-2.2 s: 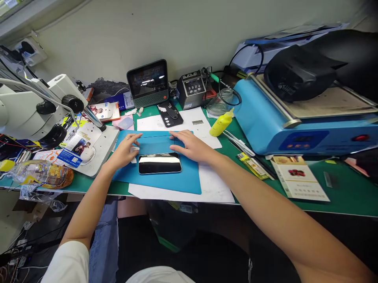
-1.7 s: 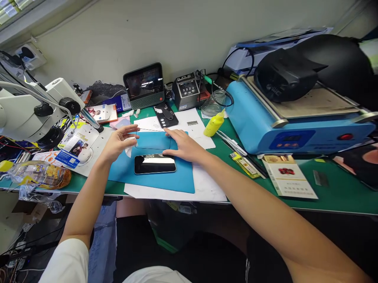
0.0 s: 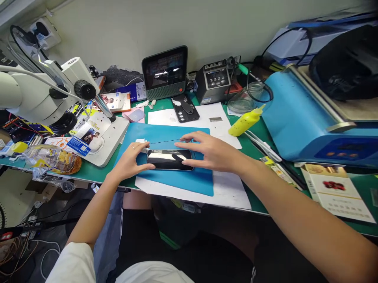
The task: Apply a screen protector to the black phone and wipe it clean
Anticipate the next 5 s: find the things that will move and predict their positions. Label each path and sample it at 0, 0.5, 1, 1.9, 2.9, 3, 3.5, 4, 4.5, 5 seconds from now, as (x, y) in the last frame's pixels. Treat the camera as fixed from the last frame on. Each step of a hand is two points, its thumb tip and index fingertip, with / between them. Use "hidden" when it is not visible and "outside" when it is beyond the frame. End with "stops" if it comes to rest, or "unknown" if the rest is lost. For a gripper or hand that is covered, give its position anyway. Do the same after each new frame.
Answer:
clear glass screen protector: (169, 150) (177, 144) (173, 153) (170, 157) stops
white cleaning cloth: (141, 144) (141, 145) (160, 117) stops
left hand: (155, 166)/(153, 141) (147, 154)/(145, 137) (154, 131)/(160, 158) (161, 164)/(163, 152) (157, 171)/(158, 145) (157, 171)/(158, 146) (156, 170)/(157, 148) stops
right hand: (184, 160)/(174, 146) (190, 153)/(182, 138) (188, 160)/(178, 149) (187, 172)/(178, 149) (185, 168)/(176, 154) (184, 168)/(176, 155) (183, 169)/(176, 155) stops

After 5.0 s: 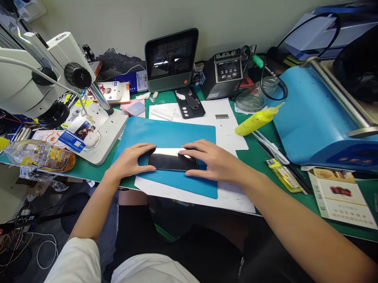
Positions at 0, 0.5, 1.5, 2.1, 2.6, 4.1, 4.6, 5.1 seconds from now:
white cleaning cloth: (163, 112) (163, 112) (163, 112) (163, 112) (163, 112) (162, 101) (152, 157) (174, 161)
left hand: (157, 169)/(157, 147) (157, 169)/(157, 147) (134, 164)/(142, 125) (156, 175)/(157, 140) (154, 169)/(156, 141) (153, 103)/(155, 104) (148, 170)/(152, 161) (178, 181)/(177, 165)
right hand: (185, 171)/(177, 154) (187, 172)/(179, 153) (206, 168)/(197, 126) (192, 173)/(188, 129) (204, 161)/(185, 136) (198, 162)/(184, 137) (203, 157)/(182, 137) (204, 154)/(182, 137)

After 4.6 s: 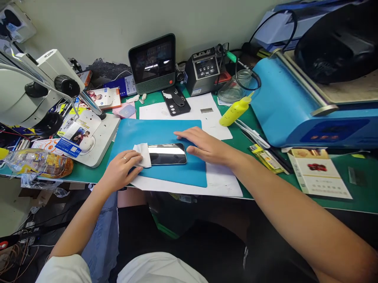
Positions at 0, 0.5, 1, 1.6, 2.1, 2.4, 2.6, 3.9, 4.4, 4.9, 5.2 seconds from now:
white cleaning cloth: (142, 155) (161, 156) (156, 163) (162, 159) (170, 159) (163, 156) (179, 151) (180, 147) (154, 146) (149, 150) (147, 153)
left hand: (141, 167)/(144, 159) (168, 175)/(168, 160) (166, 180)/(159, 159) (172, 177)/(167, 159) (173, 173)/(175, 160) (164, 170)/(169, 159) (179, 164)/(183, 154) (186, 163)/(181, 147) (165, 164)/(156, 147) (161, 168)/(150, 150) (156, 170)/(148, 154)
right hand: (187, 150)/(171, 134) (188, 146)/(170, 134) (185, 145)/(170, 133) (187, 144)/(170, 133) (183, 149)/(170, 134) (181, 168)/(170, 138) (181, 168)/(171, 136) (183, 160)/(171, 131) stops

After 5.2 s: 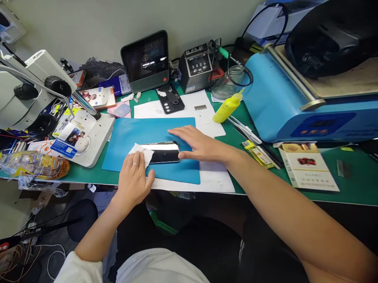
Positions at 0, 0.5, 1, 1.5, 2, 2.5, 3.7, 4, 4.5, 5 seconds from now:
white cleaning cloth: (141, 153) (145, 151) (147, 151) (145, 152) (144, 155) (144, 154) (164, 153) (157, 161) (156, 152) (153, 153)
left hand: (151, 170)/(143, 154) (148, 162)/(143, 149) (150, 164)/(148, 150) (146, 164)/(147, 150) (144, 167)/(144, 151) (143, 166)/(143, 151) (172, 174)/(164, 154) (156, 173)/(160, 158) (156, 170)/(159, 151) (151, 167)/(155, 151)
right hand: (176, 160)/(165, 133) (177, 160)/(165, 134) (178, 158)/(166, 134) (179, 158)/(164, 133) (177, 160)/(164, 134) (177, 160)/(165, 135) (175, 168)/(164, 139) stops

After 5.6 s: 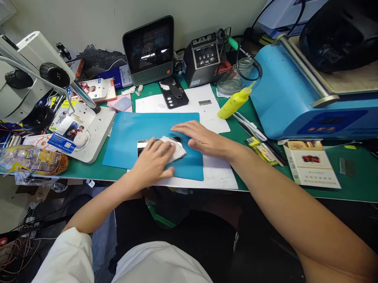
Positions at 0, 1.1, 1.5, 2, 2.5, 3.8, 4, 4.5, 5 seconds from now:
white cleaning cloth: (174, 149) (147, 153) (148, 143) (176, 144) (160, 140) (146, 151) (149, 146) (164, 145) (164, 156)
left hand: (170, 166)/(173, 148) (148, 175)/(148, 154) (153, 161)/(150, 141) (187, 167)/(179, 143) (172, 158)/(162, 139) (149, 159)/(147, 144) (147, 159)/(147, 145) (163, 161)/(161, 144) (165, 169)/(166, 150)
right hand: (189, 146)/(167, 133) (188, 146)/(168, 132) (189, 146)/(167, 133) (190, 146)/(168, 132) (180, 163)/(168, 130) (187, 150)/(168, 130) (187, 150)/(168, 130) (180, 164)/(167, 133) (179, 163)/(169, 138)

